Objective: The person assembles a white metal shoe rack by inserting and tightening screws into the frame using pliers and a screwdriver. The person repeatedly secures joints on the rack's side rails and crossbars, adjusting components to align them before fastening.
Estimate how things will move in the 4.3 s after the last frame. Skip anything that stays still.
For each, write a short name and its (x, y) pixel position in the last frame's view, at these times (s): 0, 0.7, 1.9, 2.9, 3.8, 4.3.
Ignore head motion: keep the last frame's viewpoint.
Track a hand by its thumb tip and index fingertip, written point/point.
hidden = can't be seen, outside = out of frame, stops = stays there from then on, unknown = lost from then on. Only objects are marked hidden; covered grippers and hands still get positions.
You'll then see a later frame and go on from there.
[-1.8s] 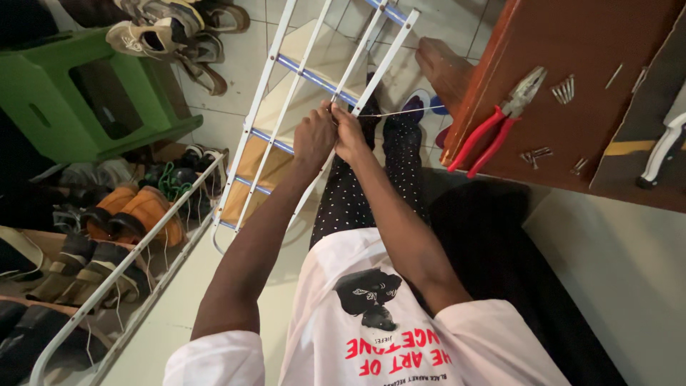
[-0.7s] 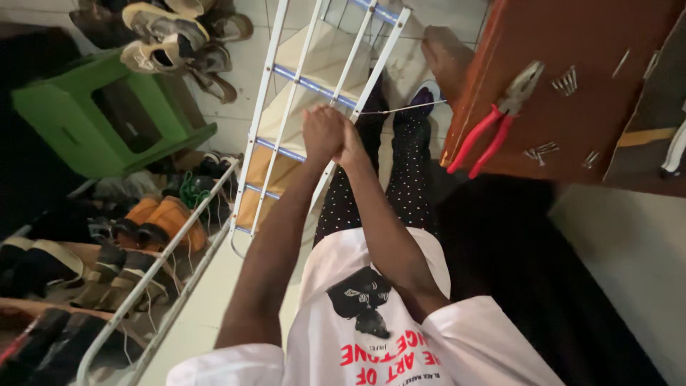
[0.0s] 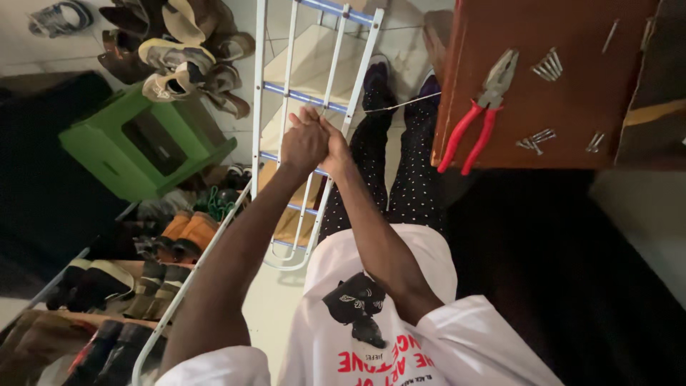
knife with black and white handle: (659, 128) (659, 128) (402, 164) (303, 184) (308, 175) (307, 160)
small black screwdriver: hidden (321, 121) (535, 23) stops
left hand: (317, 133)/(307, 122) (328, 136)/(329, 144) (370, 228)/(373, 223) (299, 231)/(288, 237) (300, 218)/(290, 209) (275, 190)/(280, 207)
right hand: (322, 118)/(307, 114) (336, 135)/(328, 135) (367, 208)/(368, 198) (328, 130)/(323, 129) (328, 122)/(328, 127) (319, 127)/(308, 131)

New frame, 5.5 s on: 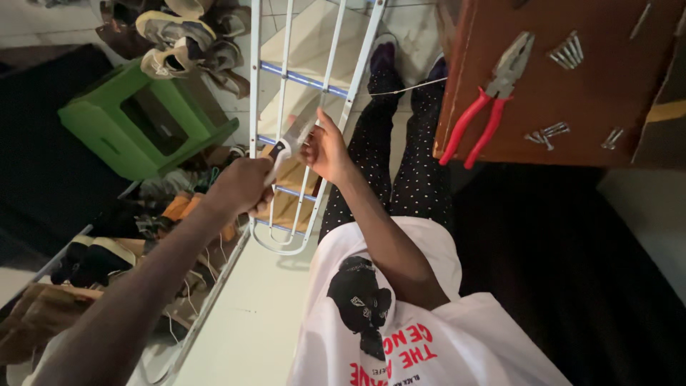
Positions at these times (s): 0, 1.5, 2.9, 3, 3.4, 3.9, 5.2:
left hand: (265, 171)/(268, 177) (275, 170)/(263, 172) (279, 176)/(259, 158) (273, 171)/(257, 161) (274, 173)/(252, 166) (279, 173)/(274, 163) (275, 174)/(269, 170)
right hand: (323, 112)/(292, 121) (324, 103)/(294, 119) (308, 109)/(292, 109) (305, 106)/(290, 107) (306, 107)/(290, 110) (311, 107)/(293, 109) (319, 100)/(295, 117)

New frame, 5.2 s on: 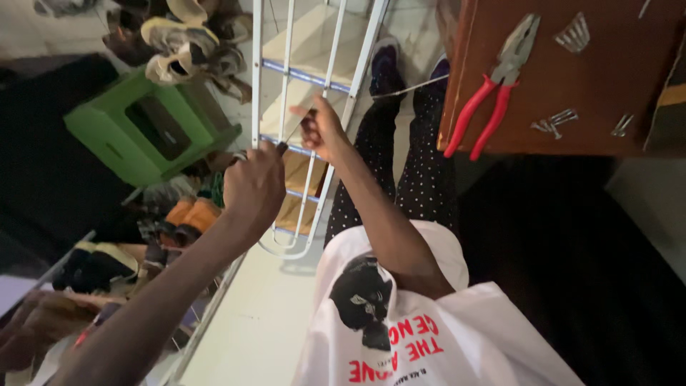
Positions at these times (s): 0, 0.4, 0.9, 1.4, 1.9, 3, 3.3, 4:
knife with black and white handle: (290, 136) (283, 140) (291, 174) (462, 98) outside hidden hidden hidden
small black screwdriver: hidden hidden hidden hidden outside (322, 120) (326, 116) hidden
left hand: (275, 173)/(269, 168) (269, 178)/(251, 151) (278, 202)/(281, 213) outside outside (309, 126)/(304, 124) (314, 124)/(308, 120) (314, 117)/(306, 101)
right hand: (318, 99)/(294, 116) (308, 104)/(287, 108) (305, 147)/(291, 148) outside outside (319, 111)/(305, 111) (321, 106)/(306, 106) (332, 97)/(321, 100)

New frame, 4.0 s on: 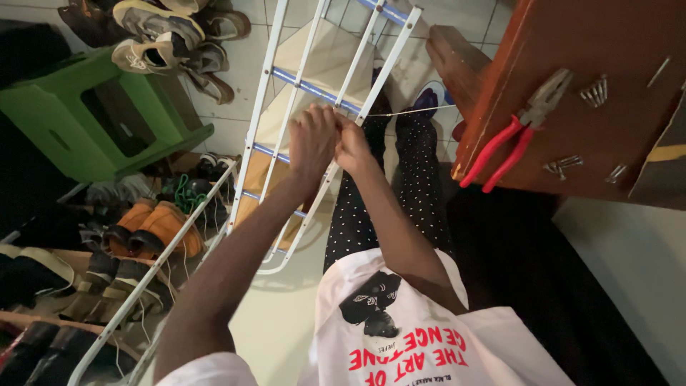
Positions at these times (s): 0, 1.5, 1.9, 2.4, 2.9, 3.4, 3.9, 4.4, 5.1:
small silver screw: hidden hidden hidden hidden hidden hidden hidden (560, 176) (604, 174)
left hand: (325, 128)/(319, 112) (324, 126)/(316, 131) (322, 129)/(313, 125) (331, 132)/(320, 121) (314, 115)/(308, 120) (332, 124)/(337, 107) (360, 129)/(356, 127) (565, 183)/(576, 165) (559, 141)/(571, 131)
right hand: (337, 110)/(326, 111) (331, 115)/(317, 117) (332, 111)/(324, 120) (332, 112)/(328, 121) (331, 114)/(325, 126) (329, 119)/(325, 132) (384, 165)/(378, 168) (552, 182)/(552, 179) (608, 183)/(602, 184)

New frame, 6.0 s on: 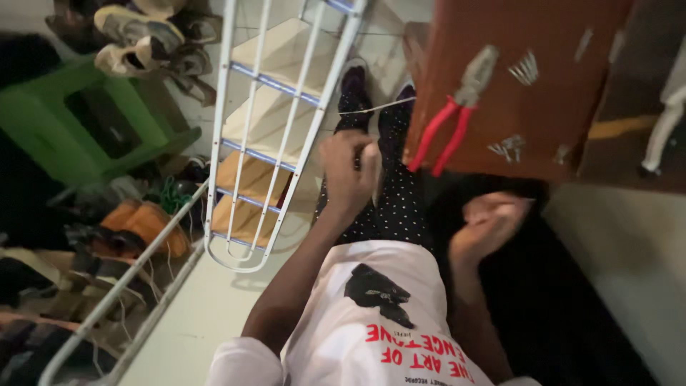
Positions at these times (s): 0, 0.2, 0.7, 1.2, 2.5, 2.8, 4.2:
knife with black and white handle: (673, 102) (673, 102) hidden hidden hidden hidden outside
left hand: (374, 150)/(371, 142) (299, 169)/(305, 165) (266, 119)/(259, 116) (274, 116)/(264, 114) (264, 114)/(260, 116) (261, 116)/(253, 103) unknown
right hand: (507, 209)/(492, 201) (330, 172)/(316, 168) (267, 106)/(254, 106) (273, 101)/(257, 98) (269, 105)/(263, 109) (271, 99)/(261, 103) (665, 140)/outside

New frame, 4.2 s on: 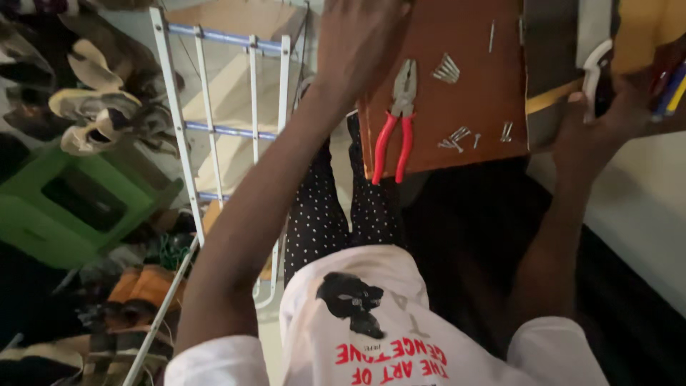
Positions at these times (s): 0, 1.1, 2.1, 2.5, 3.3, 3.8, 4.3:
knife with black and white handle: (595, 54) (262, 192) (248, 167) (249, 172) (248, 167) (246, 165) (199, 163)
right hand: (577, 106)/(610, 86) (269, 185)/(266, 195) (263, 179)/(260, 189) (264, 173)/(262, 181) (260, 171)/(259, 180) (261, 147)/(258, 158) (219, 180)/(215, 157)

